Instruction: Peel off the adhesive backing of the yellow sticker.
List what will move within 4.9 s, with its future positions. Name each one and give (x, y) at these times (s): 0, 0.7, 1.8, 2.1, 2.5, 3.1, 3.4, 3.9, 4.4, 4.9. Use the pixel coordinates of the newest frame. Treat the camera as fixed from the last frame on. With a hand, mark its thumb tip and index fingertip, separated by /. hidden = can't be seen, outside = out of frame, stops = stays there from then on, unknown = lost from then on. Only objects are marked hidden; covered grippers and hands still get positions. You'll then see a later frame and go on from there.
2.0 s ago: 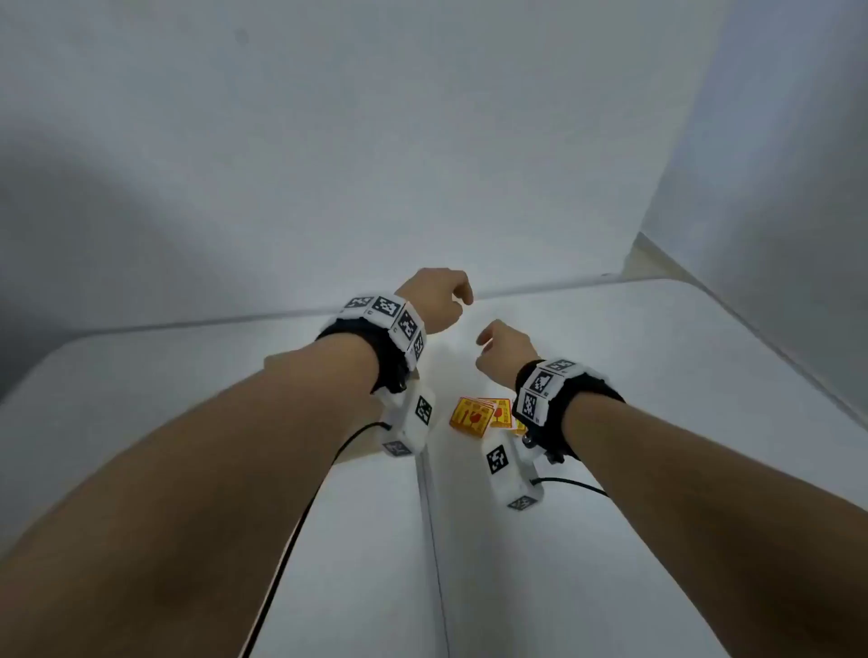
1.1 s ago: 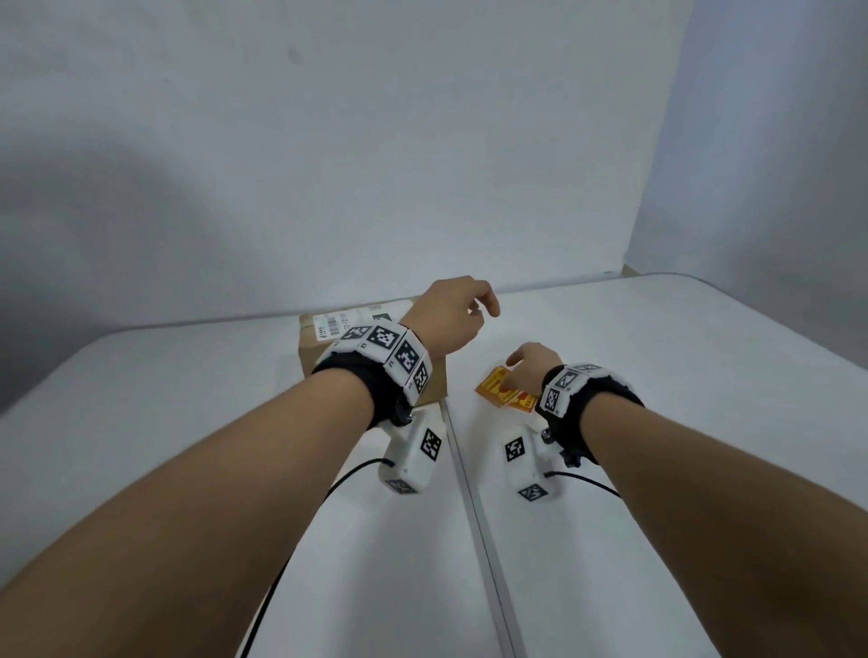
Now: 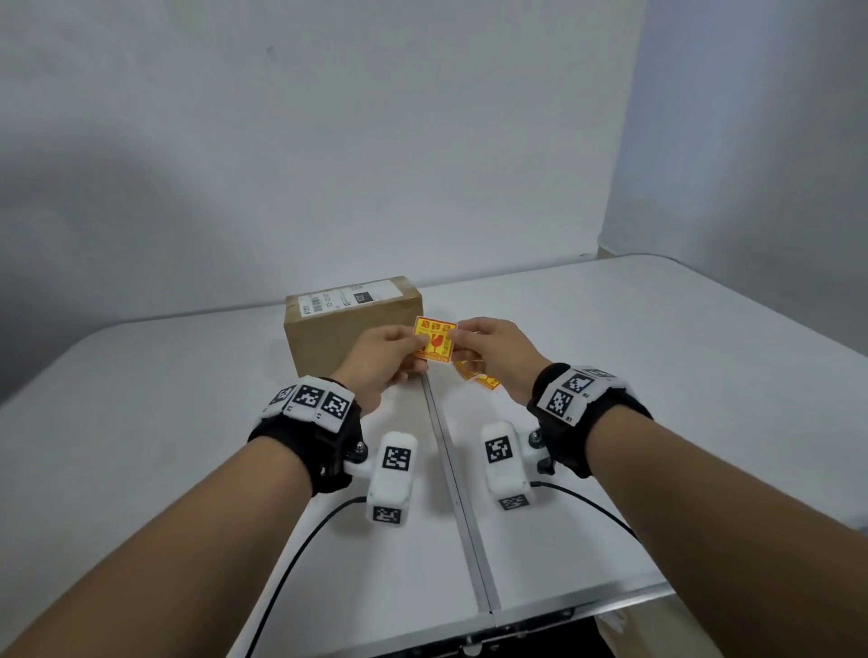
yellow fragile sticker: (434, 339) (440, 363) (443, 369) (444, 365) (427, 357) (426, 368) (429, 367) (432, 364) (438, 366) (448, 362)
left hand: (427, 338)/(429, 339) (418, 362)/(425, 361) (424, 364)/(427, 368) (423, 361)/(427, 366) (419, 353)/(422, 357) (424, 352)/(425, 360) (426, 358)/(426, 362) (423, 331)/(434, 358) (419, 357)/(418, 362) (423, 353)/(418, 358)
right hand: (451, 335)/(449, 335) (441, 342)/(434, 340) (440, 347)/(434, 345) (436, 344)/(437, 333) (436, 346)/(431, 350) (434, 350)/(429, 358) (443, 353)/(432, 359) (443, 354)/(433, 359) (451, 356)/(442, 364) (451, 346)/(450, 361)

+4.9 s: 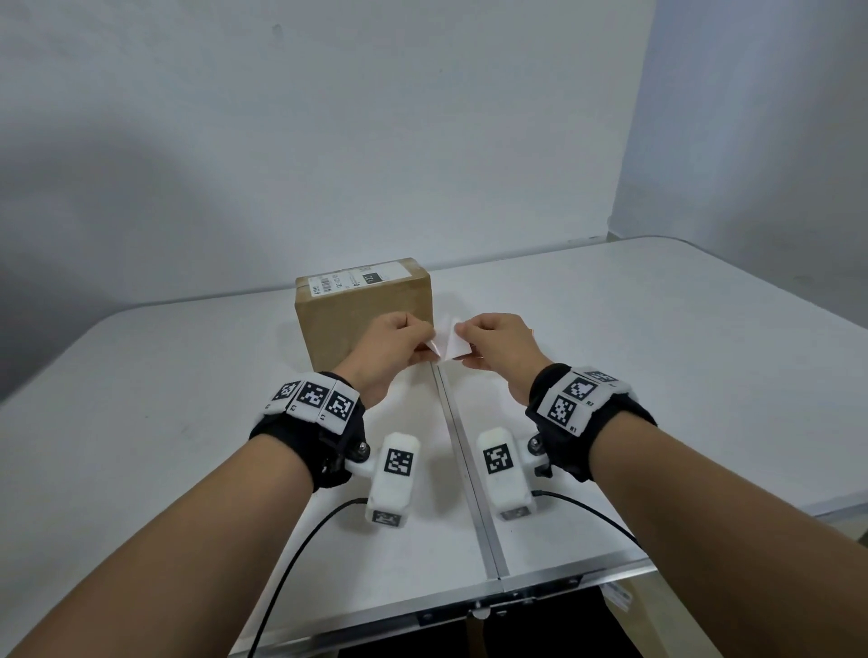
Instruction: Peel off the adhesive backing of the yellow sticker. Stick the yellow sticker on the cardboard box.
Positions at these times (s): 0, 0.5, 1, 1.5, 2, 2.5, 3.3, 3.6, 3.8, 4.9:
yellow fragile sticker: (457, 341) (506, 329) (527, 333) (518, 329) (503, 323) (456, 307) (395, 313) (366, 309) (362, 317) (362, 315)
white sticker backing paper: (437, 343) (422, 315) (472, 360) (472, 362) (472, 364) (472, 364) (472, 364) hidden hidden hidden
left hand: (432, 332)/(427, 337) (414, 301)/(411, 308) (477, 354)/(479, 353) (505, 345)/(503, 323) (490, 323)/(484, 323) (441, 310)/(439, 313) (349, 298)/(348, 295) (321, 291)/(344, 271) (337, 302)/(356, 282) (353, 310)/(355, 286)
right hand: (460, 326)/(459, 340) (517, 329)/(521, 328) (539, 323)/(539, 323) (525, 328)/(528, 327) (509, 321)/(511, 320) (485, 282)/(479, 285) (412, 295)/(407, 296) (384, 295)/(381, 295) (370, 301)/(371, 303) (372, 296)/(375, 297)

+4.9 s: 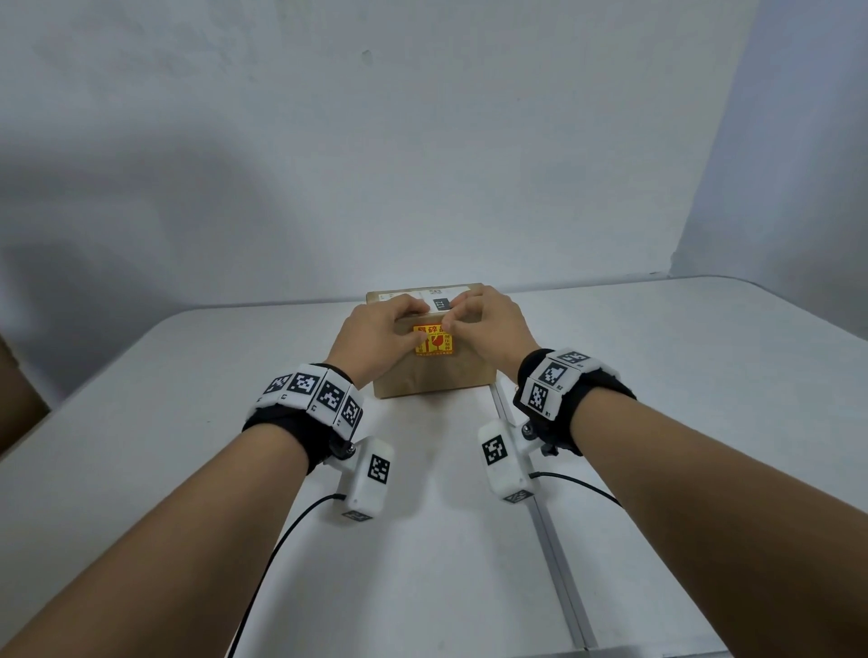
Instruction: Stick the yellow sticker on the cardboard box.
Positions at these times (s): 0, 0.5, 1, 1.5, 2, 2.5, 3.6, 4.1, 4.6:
left hand: (424, 333)/(427, 309) (425, 332)/(428, 310) (423, 331)/(429, 313) (422, 331)/(427, 313) (423, 330)/(428, 315) (441, 329)/(433, 317) (417, 333)/(429, 313) (441, 352)/(430, 310) (417, 342)/(434, 310)
right hand: (444, 320)/(444, 321) (443, 324)/(444, 325) (445, 325)/(444, 327) (454, 328)/(452, 303) (445, 322)/(447, 303) (453, 319)/(448, 304) (450, 352)/(449, 307) (454, 349)/(449, 307) (457, 349)/(448, 305)

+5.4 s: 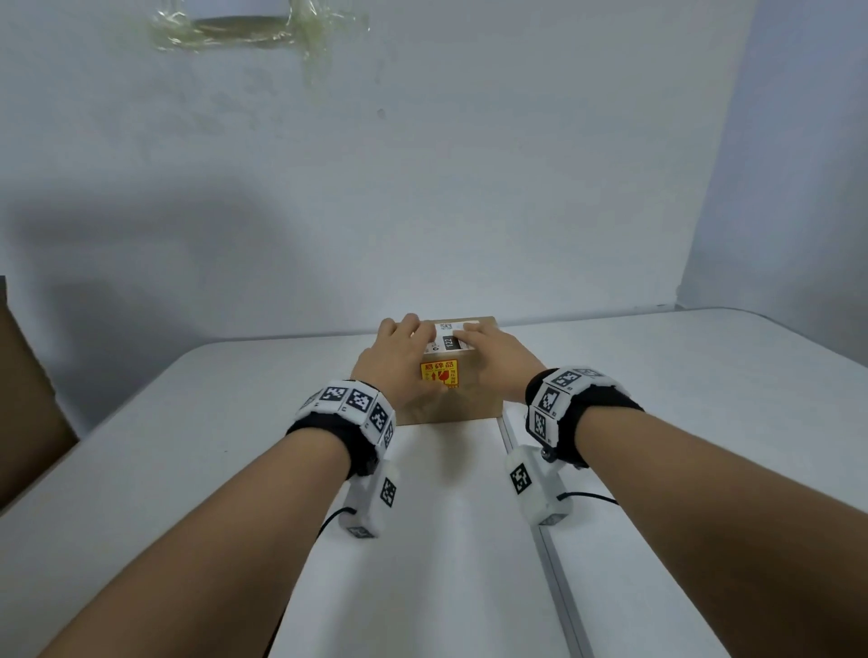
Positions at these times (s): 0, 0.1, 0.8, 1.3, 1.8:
yellow fragile sticker: (439, 373) (439, 373) (433, 315) (430, 305) (429, 306)
brown cardboard box: (443, 372) (443, 373) (439, 339) stops
left hand: (447, 385)/(430, 342) (445, 382)/(427, 346) (428, 312)/(420, 302) (415, 309)/(417, 297) (414, 325)/(425, 302)
right hand: (466, 379)/(457, 332) (475, 373)/(456, 334) (487, 317)/(489, 328) (477, 307)/(478, 321) (489, 316)/(498, 321)

